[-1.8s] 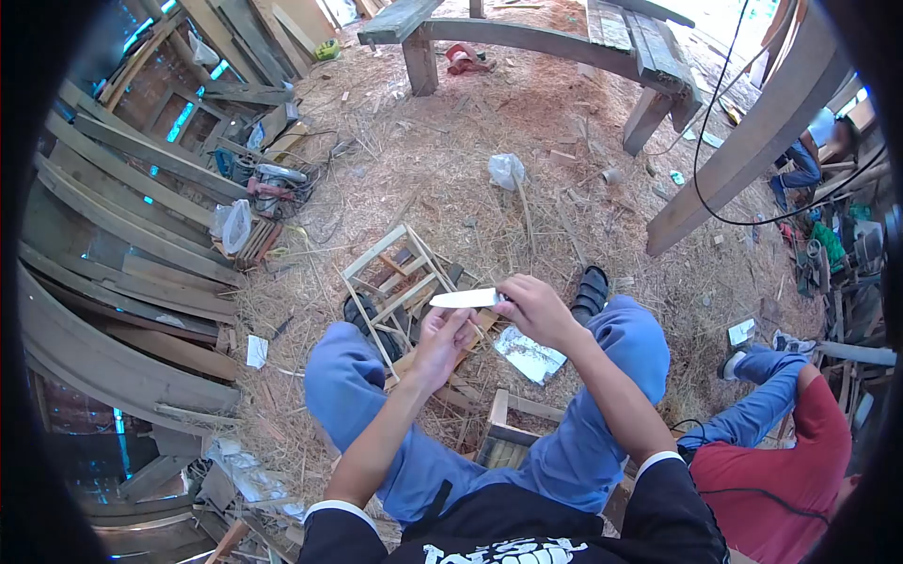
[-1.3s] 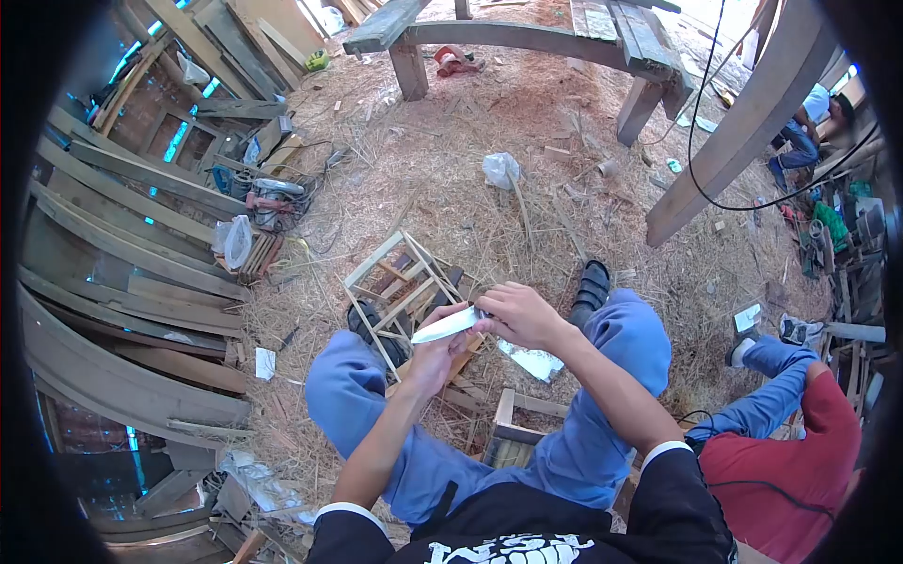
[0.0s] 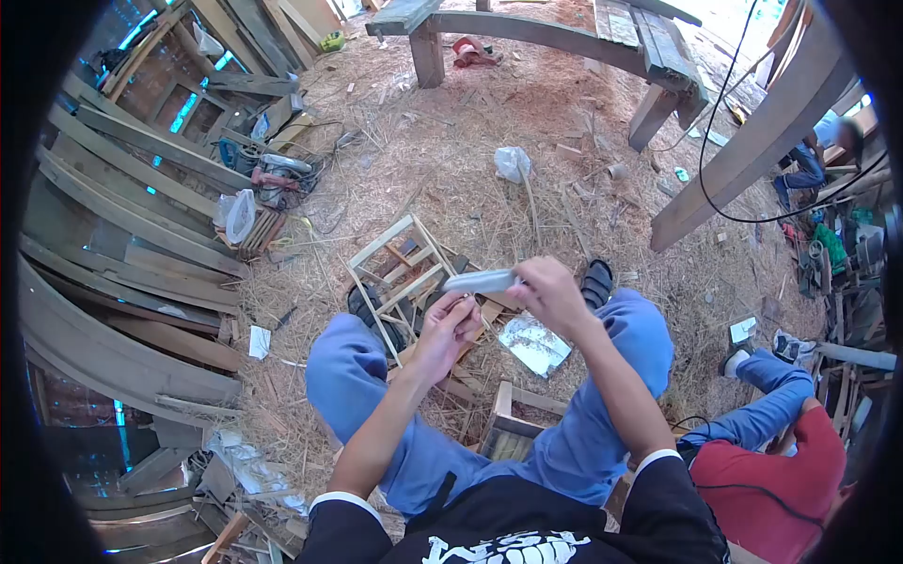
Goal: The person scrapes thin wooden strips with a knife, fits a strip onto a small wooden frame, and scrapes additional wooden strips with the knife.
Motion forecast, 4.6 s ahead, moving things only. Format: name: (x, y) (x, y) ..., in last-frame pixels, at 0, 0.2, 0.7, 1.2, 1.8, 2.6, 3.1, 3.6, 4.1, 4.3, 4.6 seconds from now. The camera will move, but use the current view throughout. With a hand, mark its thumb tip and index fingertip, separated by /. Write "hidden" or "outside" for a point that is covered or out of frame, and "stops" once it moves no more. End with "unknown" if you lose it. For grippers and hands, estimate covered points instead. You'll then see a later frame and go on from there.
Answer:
steel-bladed knife: (498, 281) (468, 296) (481, 294) (509, 274) (485, 302) (470, 290) (480, 297) (512, 282) (493, 294) (524, 245) (519, 258)
thin wooden strip: (470, 298) (472, 286) (482, 283) (480, 287) (479, 294) (465, 283) (475, 287) (492, 299) (485, 291) (487, 278) (486, 286)
right hand: (507, 292)/(518, 280) (479, 309)/(490, 292) (492, 306)/(503, 286) (516, 286)/(526, 271) (497, 318)/(506, 291) (481, 305)/(484, 281) (491, 310)/(497, 285) (521, 296)/(530, 277) (503, 307)/(512, 288) (526, 267)/(535, 249) (532, 267)/(543, 252)

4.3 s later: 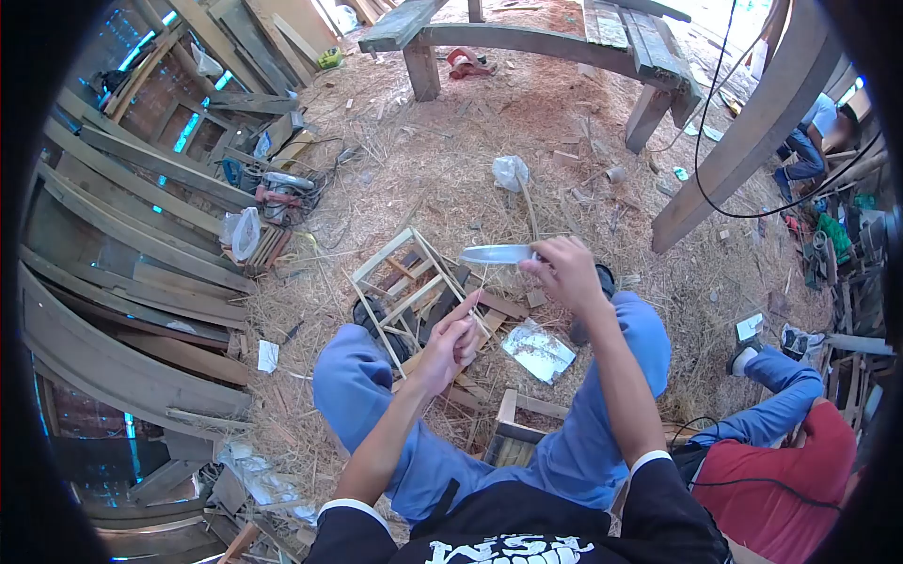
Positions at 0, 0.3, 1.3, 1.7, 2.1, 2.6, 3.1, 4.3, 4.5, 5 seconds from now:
steel-bladed knife: (515, 254) (512, 267) (482, 306) (490, 302) (491, 303) (496, 295) (533, 247) (550, 239) (546, 236) (539, 231)
thin wooden strip: (480, 288) (480, 295) (475, 314) (478, 314) (478, 314) (476, 313) (481, 299) (487, 302) (495, 300) (500, 301)
left hand: (470, 322)/(477, 291) (470, 324)/(478, 296) (473, 315)/(481, 301) (474, 313)/(474, 329) (472, 315)/(470, 337) (467, 319)/(478, 325) (469, 328)/(479, 302) (480, 322)/(486, 302) (487, 321)/(494, 303) (491, 316)/(501, 302)
right hand: (517, 275)/(527, 257) (524, 275)/(535, 259) (492, 318)/(503, 300) (499, 317)/(510, 295) (500, 317)/(508, 290) (505, 307)/(514, 280) (535, 259)/(548, 242) (537, 255)/(533, 259) (524, 257)/(523, 264) (519, 254)/(519, 264)

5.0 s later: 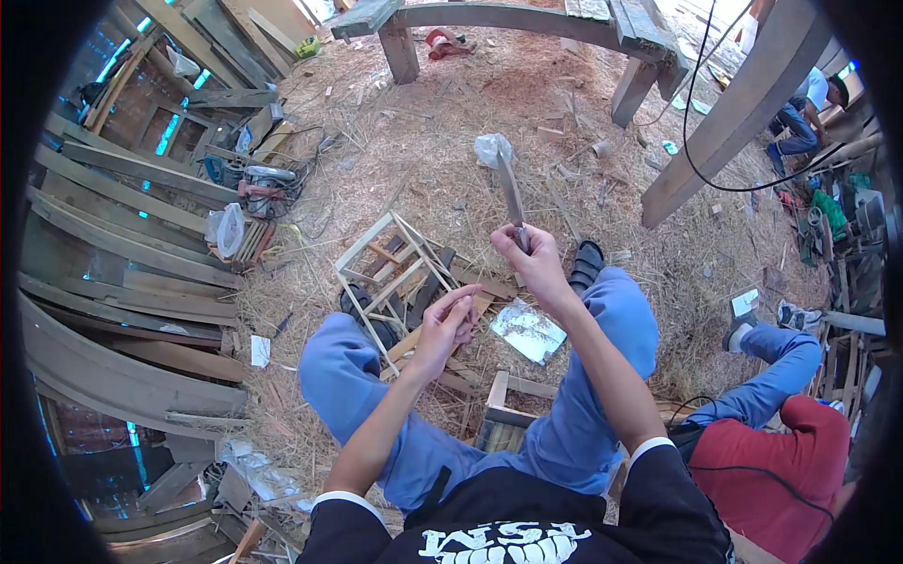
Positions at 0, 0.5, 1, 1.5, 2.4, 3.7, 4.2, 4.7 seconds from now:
steel-bladed knife: (515, 209) (504, 247) (441, 293) (447, 295) (468, 275) (464, 283) (487, 254) (503, 219)
thin wooden strip: (478, 283) (469, 272) (449, 279) (455, 277) (449, 290) (449, 284) (447, 276) (460, 282)
left hand: (469, 300)/(480, 285) (461, 296)/(466, 276) (446, 294)/(449, 270) (449, 300)/(451, 274) (446, 301)/(455, 281) (444, 301)/(454, 275) (440, 298)/(449, 274) (451, 305)/(461, 283)
right hand: (495, 235)/(496, 244) (479, 251)/(484, 247) (454, 305)/(460, 282) (458, 310)/(469, 283) (477, 291)/(488, 267) (471, 289)/(482, 266) (490, 267)/(500, 246) (499, 239)/(515, 230)

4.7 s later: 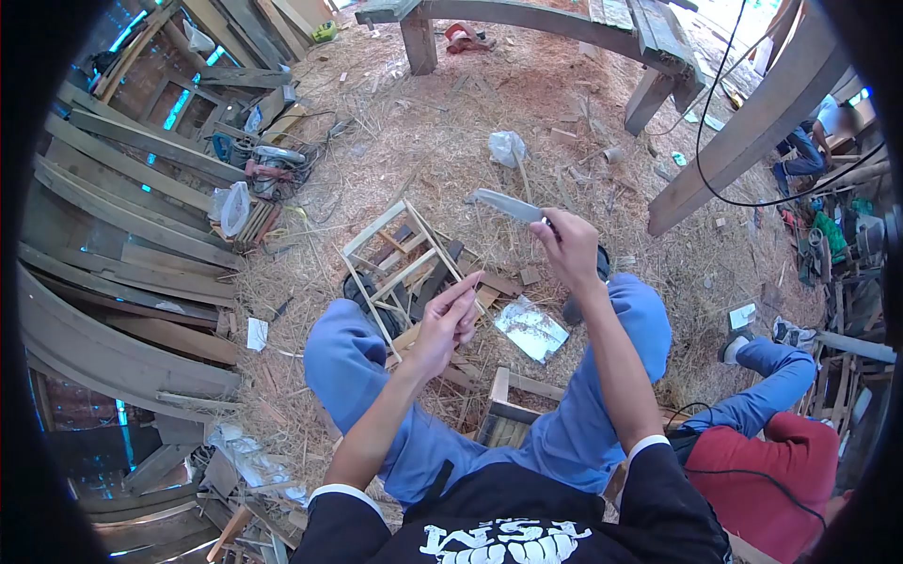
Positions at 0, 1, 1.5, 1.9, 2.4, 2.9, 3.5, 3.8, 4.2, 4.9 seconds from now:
steel-bladed knife: (528, 213) (507, 240) (479, 291) (483, 294) (493, 264) (521, 215) (529, 232) (545, 199) (486, 260) (528, 211)
thin wooden strip: (481, 272) (477, 266) (478, 272) (486, 275) (480, 280) (487, 270) (473, 264) (464, 262) (460, 272) (468, 269)
right hand: (524, 232)/(538, 224) (514, 251)/(527, 236) (488, 302)/(502, 280) (500, 289)/(508, 272) (504, 273)/(517, 254) (522, 235)/(533, 226) (533, 248)/(544, 234) (541, 220)/(549, 219) (501, 267)/(510, 255) (522, 234)/(535, 223)

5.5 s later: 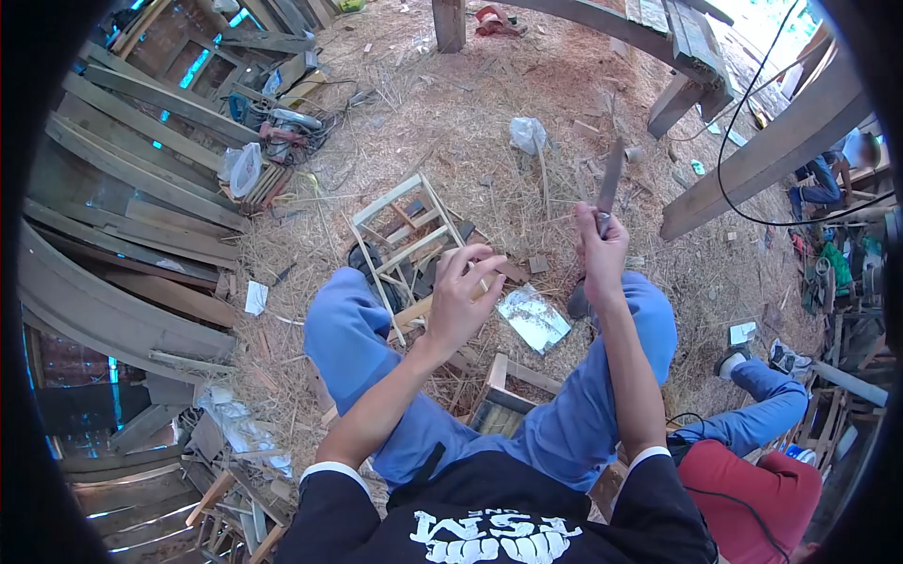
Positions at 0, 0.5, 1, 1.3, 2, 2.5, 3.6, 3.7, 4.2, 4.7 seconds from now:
steel-bladed knife: (607, 197) (555, 206) (518, 225) (516, 209) (489, 248) (489, 252) stops
thin wooden strip: (529, 240) (499, 235) (451, 246) (455, 255) (483, 209) (506, 190) (518, 190) (518, 190) (507, 198) (508, 193)
left hand: (499, 276)/(501, 259) (485, 254)/(489, 240) (439, 238)/(444, 242) (440, 240)/(447, 241) (471, 248)/(474, 236) (478, 253)/(486, 237) (477, 257)/(487, 240) (477, 255)/(487, 240) (480, 263)/(489, 244) (476, 261)/(483, 238)
right hand: (582, 206)/(578, 218) (531, 217)/(531, 234) (509, 231)/(504, 253) (524, 215)/(505, 227) (492, 251)/(489, 239) (488, 264)/(492, 237) (489, 273)/(494, 240) (490, 268)/(496, 233) (488, 269)/(490, 236) (483, 271)/(490, 222)

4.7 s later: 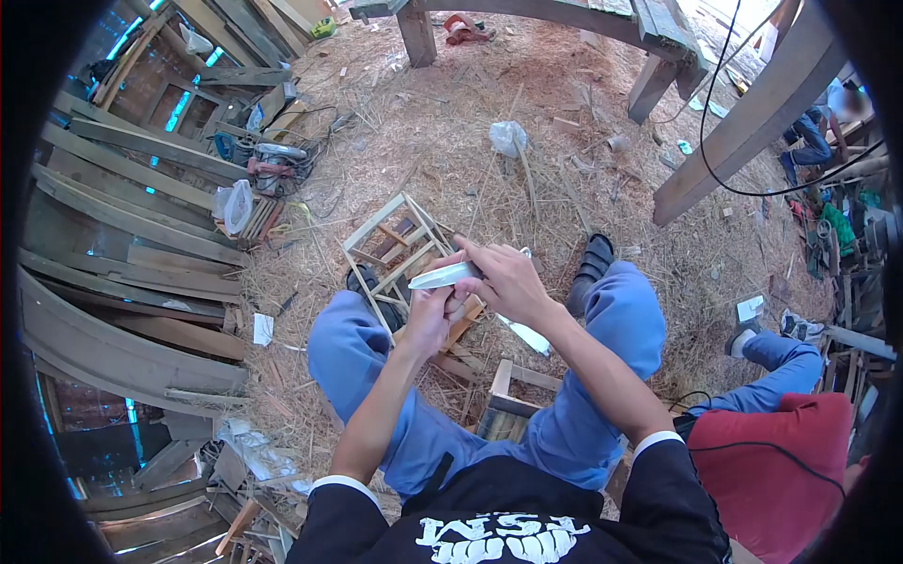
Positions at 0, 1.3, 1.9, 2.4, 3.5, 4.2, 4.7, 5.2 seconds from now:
steel-bladed knife: (464, 271) (467, 272) (470, 266) (480, 251) (475, 258) (471, 264) (477, 248) (469, 281)
thin wooden strip: (478, 204) (473, 214) (477, 211) (477, 216) (470, 218) stops
right hand: (461, 285)/(462, 236) (463, 285)/(464, 257) (467, 282)/(472, 243) (477, 261)/(482, 233) (471, 269)/(475, 245) (463, 273)/(481, 258) (466, 260)/(493, 252) (455, 290)/(480, 274)

